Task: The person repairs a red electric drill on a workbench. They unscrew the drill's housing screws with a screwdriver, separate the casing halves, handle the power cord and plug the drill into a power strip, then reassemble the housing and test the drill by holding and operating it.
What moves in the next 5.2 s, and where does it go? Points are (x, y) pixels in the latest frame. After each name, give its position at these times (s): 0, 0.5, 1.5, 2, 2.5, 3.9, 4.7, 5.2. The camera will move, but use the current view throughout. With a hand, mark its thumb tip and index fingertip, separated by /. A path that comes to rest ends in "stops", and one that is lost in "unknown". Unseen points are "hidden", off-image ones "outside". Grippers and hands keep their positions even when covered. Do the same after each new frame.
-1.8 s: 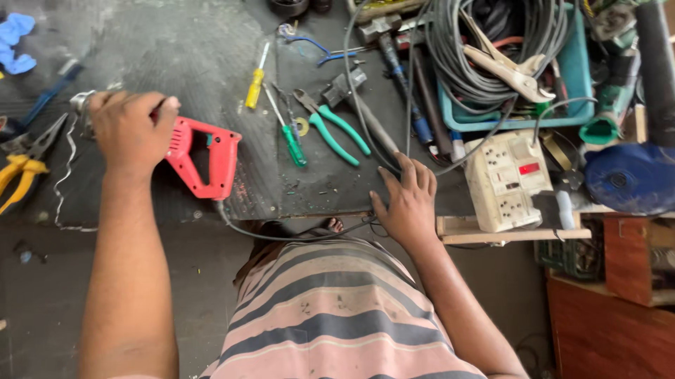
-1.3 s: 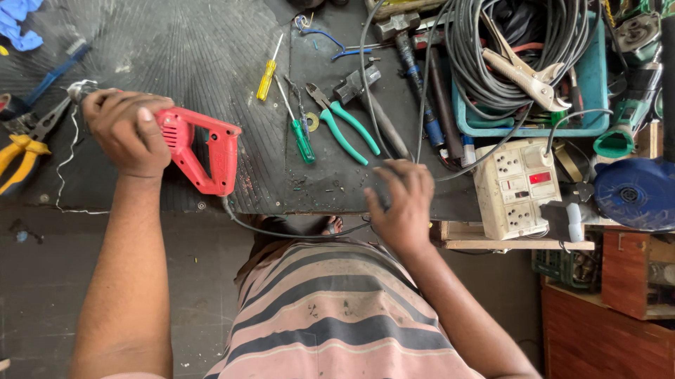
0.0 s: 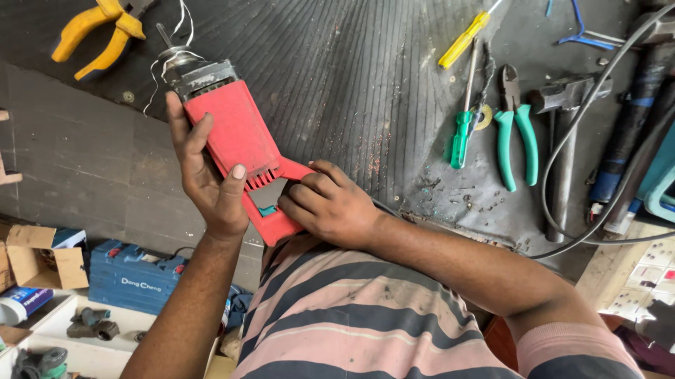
red electric drill: (241, 142) (356, 97) (373, 99) (380, 100) (386, 101) (382, 100) (372, 100) (370, 95)
grey power cord: (575, 240) (575, 240) (575, 240) (607, 271) (631, 306) outside stops
left hand: (240, 164)/(217, 121) (406, 82)/(396, 74) (413, 89)/(409, 90) (421, 91)/(420, 91) (426, 93)/(424, 94) (417, 92)/(411, 98) (414, 89)/(408, 92) (406, 87)/(404, 89)
right hand: (298, 219)/(282, 199) (391, 161)/(389, 130) (575, 266)/(600, 253) (593, 250)/(617, 240) (567, 285)/(590, 277) (553, 252)/(621, 228) outside outside

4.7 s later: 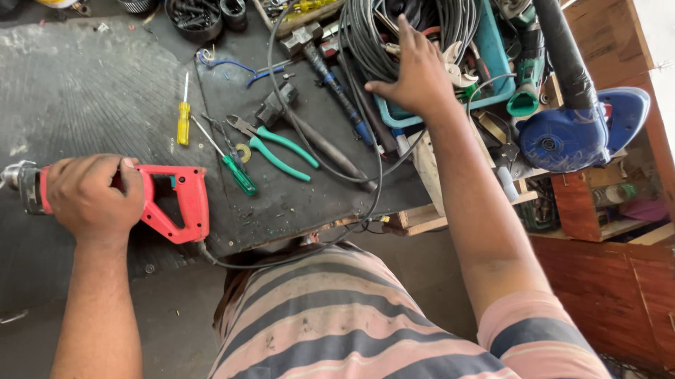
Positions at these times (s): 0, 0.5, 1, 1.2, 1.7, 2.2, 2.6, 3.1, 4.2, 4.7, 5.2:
red electric drill: (129, 194) (128, 191) (116, 187) stops
silver locking pliers: (456, 69) (454, 77) (452, 78) (454, 78) (452, 74) (496, 35) (611, 51) (364, 140) (286, 203) (229, 216) (215, 238)
grey power cord: (374, 200) (374, 200) (374, 200) (375, 176) (361, 189) (381, 196) stops
left hand: (121, 170)/(124, 174) (119, 173)/(124, 174) (299, 66)/(268, 30) (291, 15)/(281, 14) (280, 69)/(274, 70) (322, 63)/(297, 10) (466, 102)/(463, 51) (344, 108)/(354, 102) (295, 242)/(292, 250) (229, 263)/(239, 259) (198, 278)/(208, 278)
right hand: (369, 84)/(406, 13) (367, 75)/(402, 34) (366, 73)/(394, 32) (367, 68)/(399, 24) (364, 71)/(396, 28) (464, 35)/(490, 10) (605, 49)/(619, 27) (454, 167)/(458, 167) (317, 229)/(316, 208) (260, 268)/(271, 221) (231, 264)/(250, 265)

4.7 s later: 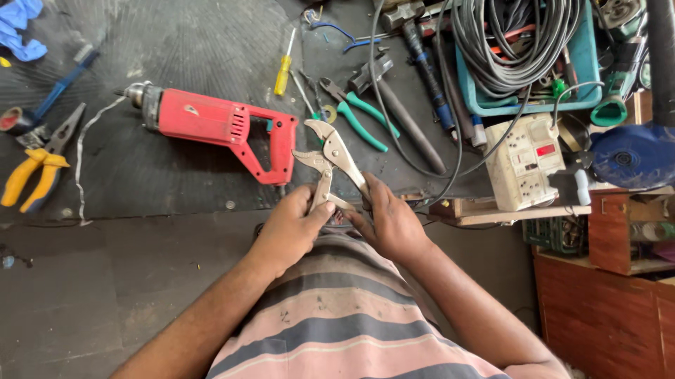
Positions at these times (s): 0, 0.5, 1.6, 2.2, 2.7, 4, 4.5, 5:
silver locking pliers: (333, 163) (324, 181) (293, 146) (560, 67) (580, 61) stops
coil of grey cable: (517, 32) (517, 32) (517, 32) (517, 32) (522, 11) (500, 15) outside outside
left hand: (332, 205)/(336, 205) (306, 212)/(310, 215) (316, 185)/(314, 179) (583, 86)/(595, 61) (595, 79)/(600, 65) (493, 76)/(516, 52) outside outside
right hand: (350, 218)/(369, 175) (322, 209)/(339, 214) (290, 280)/(309, 238) (480, 223)/(484, 206) (529, 223)/(526, 208) (509, 185)/(504, 171) (524, 164)/(530, 149) (540, 147)/(547, 121)

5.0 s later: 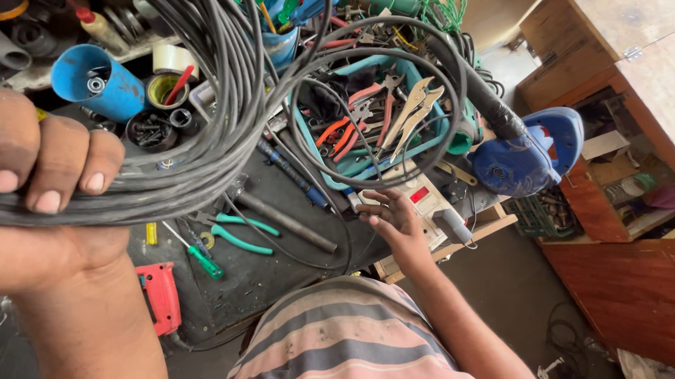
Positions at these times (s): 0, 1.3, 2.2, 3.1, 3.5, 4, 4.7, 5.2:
coil of grey cable: (174, 132) (336, 131) (327, 123) stops
grey power cord: (343, 263) (343, 263) (282, 272) (334, 251) (335, 257) stops
left hand: outside/(15, 205) (374, 200)/(367, 155) (191, 181)/(203, 166) (223, 244)/(196, 208) (227, 284)/(222, 264) (269, 305)/(269, 289) (270, 294)/(272, 285) (272, 294)/(272, 283)
right hand: (372, 220)/(376, 190) (414, 222)/(415, 216) (294, 237)/(297, 168) (414, 240)/(420, 240) (402, 210)/(403, 208) (392, 203)/(394, 200) (378, 205)/(377, 198) (382, 218)/(384, 211)

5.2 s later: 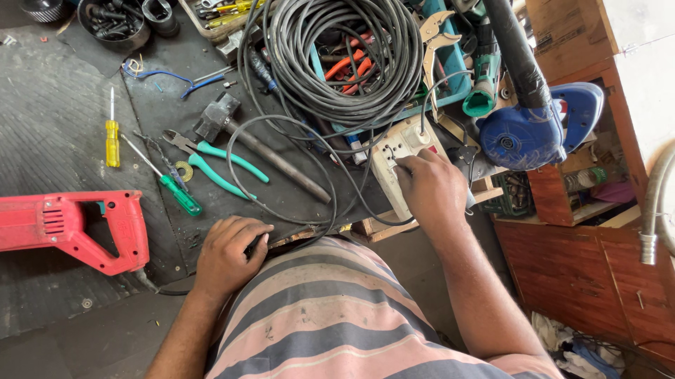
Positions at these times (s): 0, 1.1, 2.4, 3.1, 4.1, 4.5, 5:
red electric drill: (44, 222) (44, 222) outside outside outside outside outside
left hand: (265, 239)/(267, 228) (264, 238)/(264, 229) outside outside outside outside outside
right hand: (397, 172)/(400, 165) (391, 151)/(391, 148) (66, 208)/(125, 194) (84, 212)/(126, 205) (95, 214)/(130, 200) (101, 209)/(134, 185) (82, 215)/(119, 203)

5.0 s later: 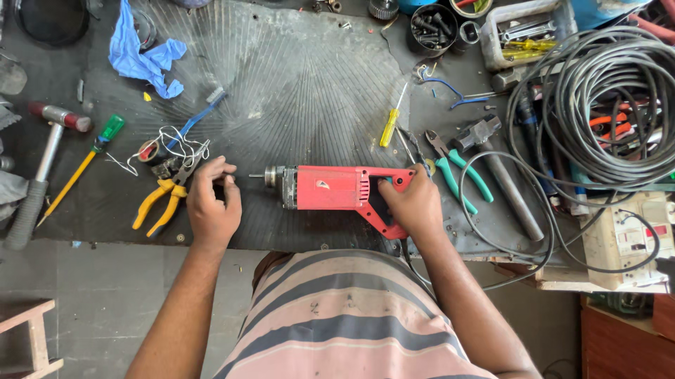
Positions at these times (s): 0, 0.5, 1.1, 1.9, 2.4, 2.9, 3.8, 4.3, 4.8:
left hand: (229, 178)/(222, 160) (230, 178)/(227, 162) (232, 176)/(234, 164) (254, 178)/(251, 168) (251, 176)/(250, 170) (256, 167)/(247, 172) (259, 172)/(254, 171) stops
right hand: (382, 182)/(402, 181) (386, 180)/(411, 166) stops

